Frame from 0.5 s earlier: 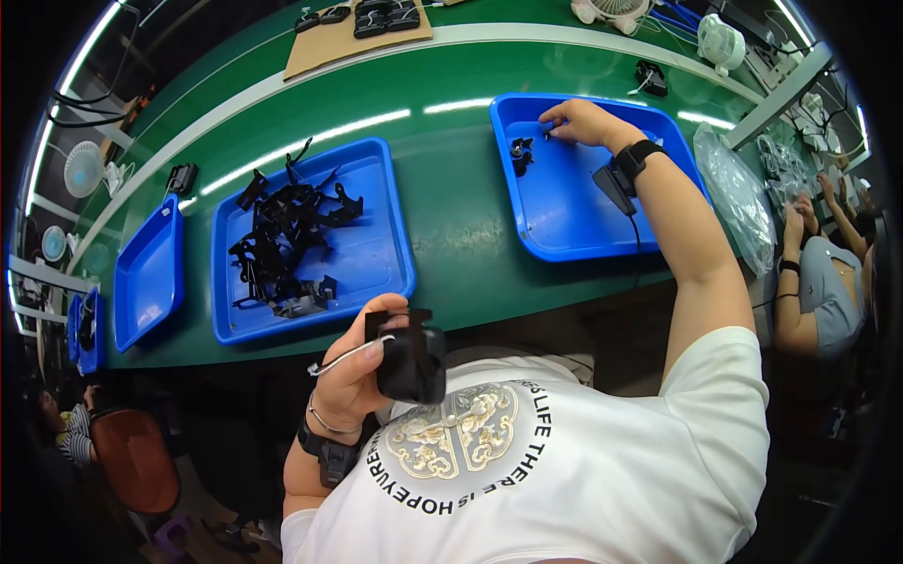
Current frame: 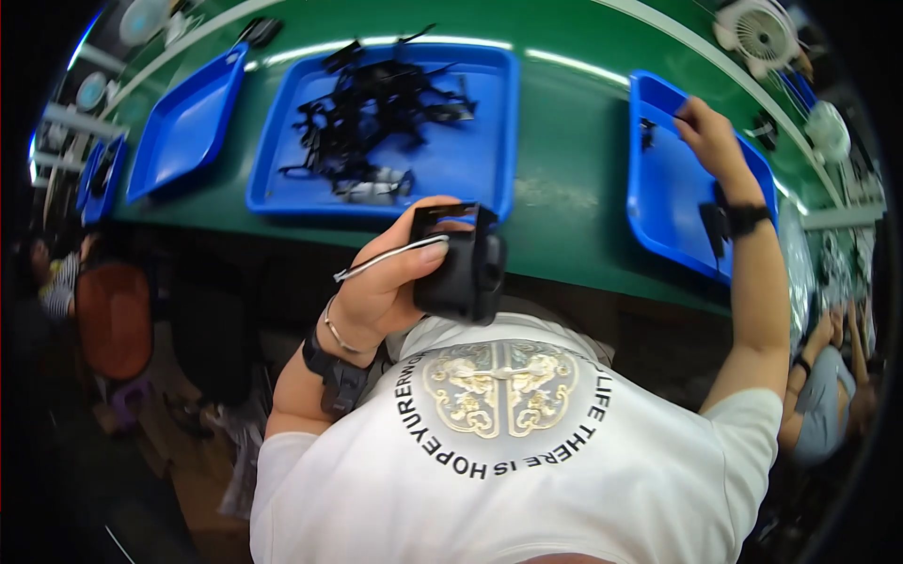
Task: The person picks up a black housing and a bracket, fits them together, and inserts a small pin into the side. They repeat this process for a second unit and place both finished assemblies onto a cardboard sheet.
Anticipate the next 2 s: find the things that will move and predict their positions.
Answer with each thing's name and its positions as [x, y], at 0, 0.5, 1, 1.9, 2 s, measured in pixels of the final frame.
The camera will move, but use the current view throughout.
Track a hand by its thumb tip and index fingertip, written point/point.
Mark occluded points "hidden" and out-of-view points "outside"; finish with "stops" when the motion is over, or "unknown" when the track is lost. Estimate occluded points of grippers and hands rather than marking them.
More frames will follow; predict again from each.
black housing with bracket and white cable: [457, 265] [437, 249] [432, 249] [455, 231] [455, 230]
small black-headed pin: [615, 165] [512, 247] [478, 241] hidden hidden
left hand: [433, 249]/[455, 201] [438, 255]/[426, 191] [448, 261]/[411, 183] [471, 254]/[435, 186] [471, 254]/[435, 186]
right hand: [677, 122]/[678, 115] [525, 257]/[514, 234] [483, 251]/[489, 232] [516, 226]/[517, 235] [512, 227]/[515, 235]

